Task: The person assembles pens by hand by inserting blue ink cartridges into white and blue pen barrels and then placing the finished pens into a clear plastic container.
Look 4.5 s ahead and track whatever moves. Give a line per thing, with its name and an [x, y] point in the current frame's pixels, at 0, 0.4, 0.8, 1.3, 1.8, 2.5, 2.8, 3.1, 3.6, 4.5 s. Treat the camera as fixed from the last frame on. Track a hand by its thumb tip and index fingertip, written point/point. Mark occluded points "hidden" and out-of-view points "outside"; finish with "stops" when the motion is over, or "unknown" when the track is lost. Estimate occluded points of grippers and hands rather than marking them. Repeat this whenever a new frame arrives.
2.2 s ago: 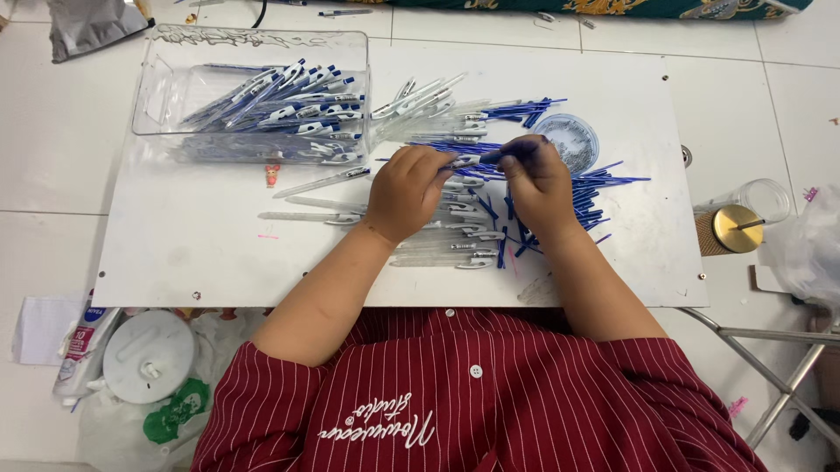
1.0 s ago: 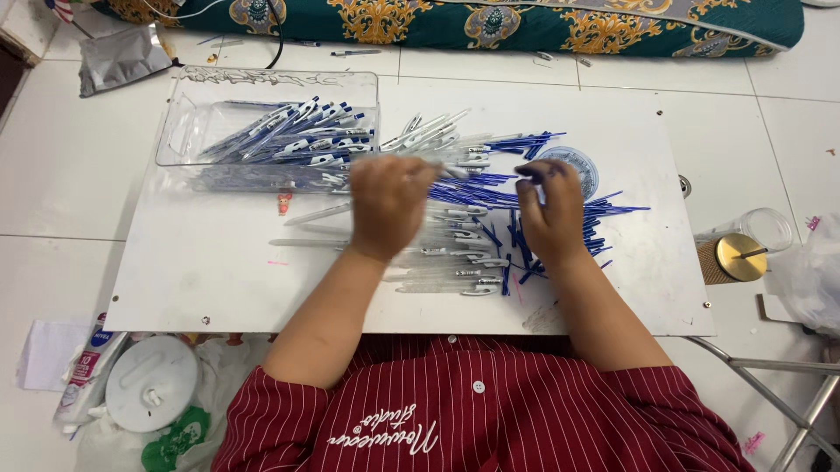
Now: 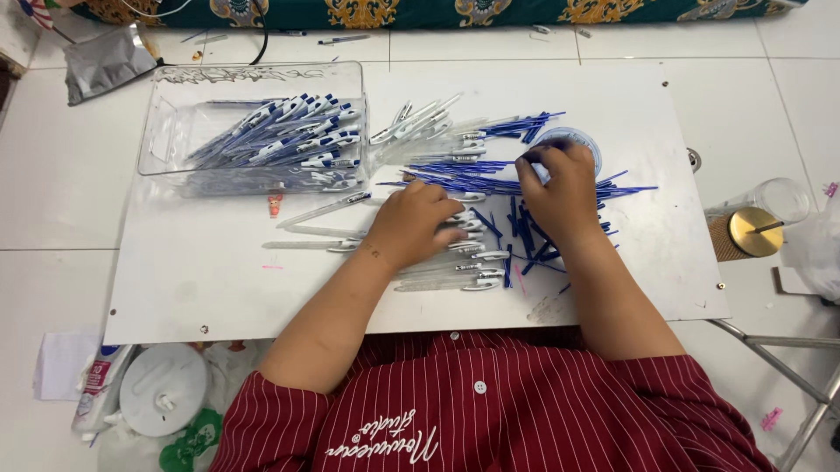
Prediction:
clear pen barrel with white clip: hidden [439, 204] [437, 198] [440, 194] [444, 194] [472, 174] [470, 168] [444, 149] [455, 151] [470, 160]
left hand: [462, 237]/[460, 212] [445, 213]/[449, 201] [447, 201]/[445, 189] [443, 197]/[448, 183] [445, 198]/[449, 183] [473, 179]/[482, 165] [481, 176]/[480, 166] [443, 153]/[448, 132] [448, 163]/[459, 137] [461, 172]/[473, 152]
right hand: [522, 158]/[523, 160] [529, 169]/[530, 162] [515, 189]/[513, 177] [513, 177]/[514, 175] [485, 190]/[490, 182] [488, 177]/[488, 174] [481, 161]/[492, 155] [491, 175]/[498, 168] [496, 163]/[496, 159] [487, 183]/[496, 170]

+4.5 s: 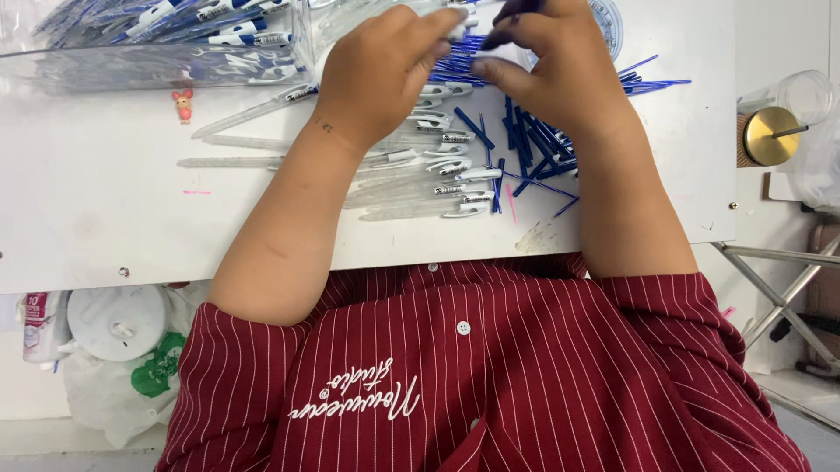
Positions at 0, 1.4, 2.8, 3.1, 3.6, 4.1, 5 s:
clear pen barrel with white clip: [453, 26] [438, 31] [444, 34] [445, 32] [444, 61] [455, 56] [458, 32]
dark blue pen plunger: hidden [481, 25] [485, 29] [488, 26] [471, 59] hidden hidden
left hand: [440, 45]/[457, 13] [435, 48]/[448, 15] [444, 48]/[452, 22] [442, 44]/[450, 18] [458, 72]/[466, 4] [455, 69]/[470, 18] [444, 48]/[439, 47]
right hand: [475, 63]/[488, 42] [507, 23]/[500, 20] [509, 18]/[502, 19] [516, 17]/[508, 14] [479, 58]/[468, 19] [492, 36]/[495, 53] [518, 9]/[520, 20]

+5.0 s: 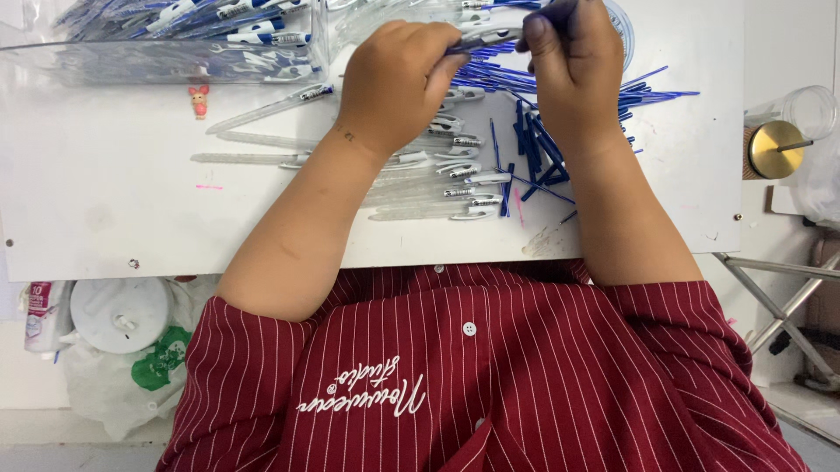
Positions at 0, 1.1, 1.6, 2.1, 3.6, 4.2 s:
clear pen barrel with white clip: hidden hidden hidden [434, 95] [460, 28] [470, 28]
left hand: [460, 53]/[455, 52] [465, 54]/[471, 29] [437, 56]/[440, 34] [433, 96]/[430, 96] [446, 47]/[459, 29] [437, 48]/[470, 24]
right hand: [536, 17]/[538, 28] [577, 10]/[545, 16] outside [570, 10]/[574, 13] outside [525, 28]/[527, 15]

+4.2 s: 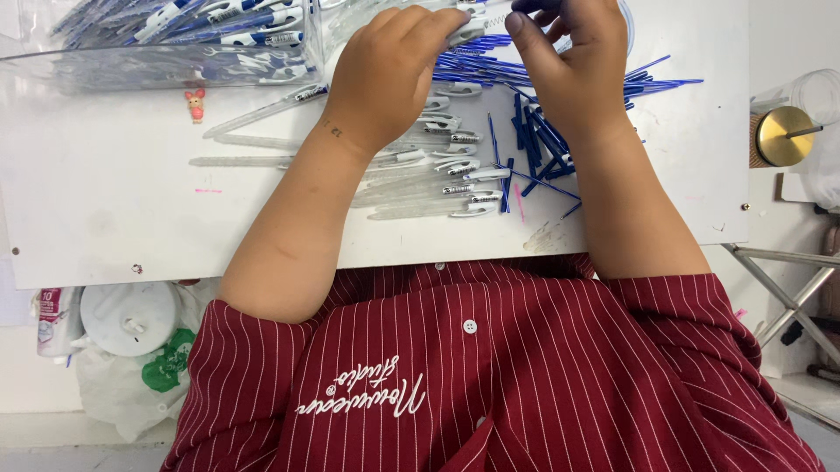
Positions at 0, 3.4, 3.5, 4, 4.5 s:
clear pen barrel with white clip: [462, 22] hidden hidden hidden [439, 30]
dark blue pen plunger: hidden hidden hidden [516, 110] [505, 78]
left hand: [429, 44]/[461, 18] [408, 24]/outside [409, 25]/outside [415, 30]/[447, 5] [412, 38]/[416, 38]
right hand: [517, 19]/[519, 6] [522, 32]/[525, 34] [511, 75]/[518, 63] [508, 129]/[531, 100] [507, 55]/[503, 43]

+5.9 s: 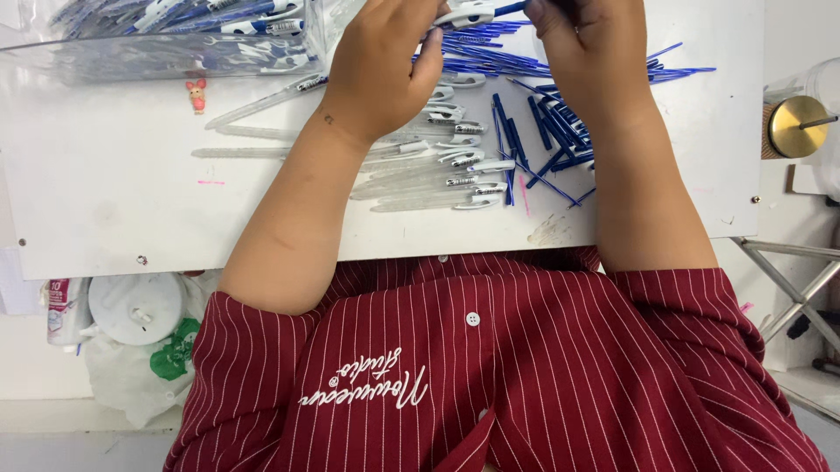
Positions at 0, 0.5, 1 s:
clear pen barrel with white clip: [450, 17] [471, 32] [478, 17]
left hand: [431, 34]/[443, 19] [448, 43]/outside [451, 35]/[457, 28]
right hand: [537, 1]/[544, 14] [518, 26]/[512, 32] outside/[530, 26]

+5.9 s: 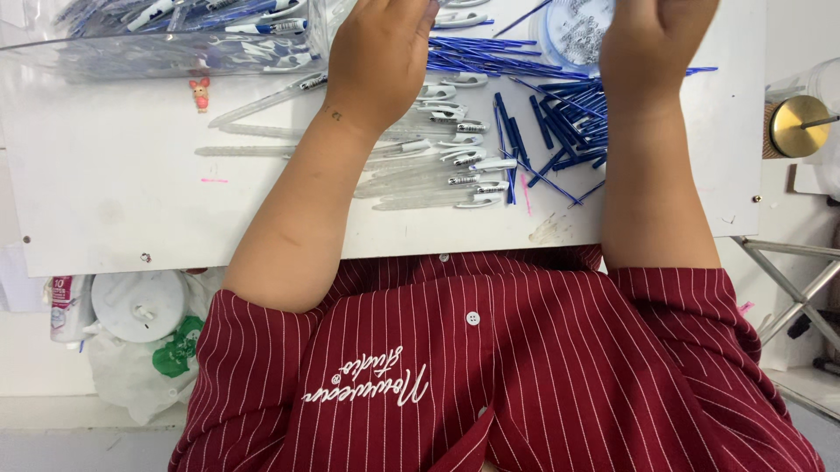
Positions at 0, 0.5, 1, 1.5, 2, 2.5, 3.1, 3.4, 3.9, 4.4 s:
clear pen barrel with white clip: [440, 5] [463, 12] [465, 10] [458, 11] [444, 8] [470, 15] [482, 29] [474, 17] [475, 18] [481, 29]
dark blue pen plunger: hidden hidden hidden [503, 100] [502, 30] [521, 7] [521, 7] [521, 7] [521, 7] hidden
left hand: [426, 8]/outside [435, 23]/[460, 7] [441, 23]/[461, 5] [437, 26]/outside [434, 17]/[439, 10] [442, 24]/outside [457, 39]/[472, 25] [447, 25]/[470, 2] [449, 30]/[458, 27] [460, 38]/[455, 43]

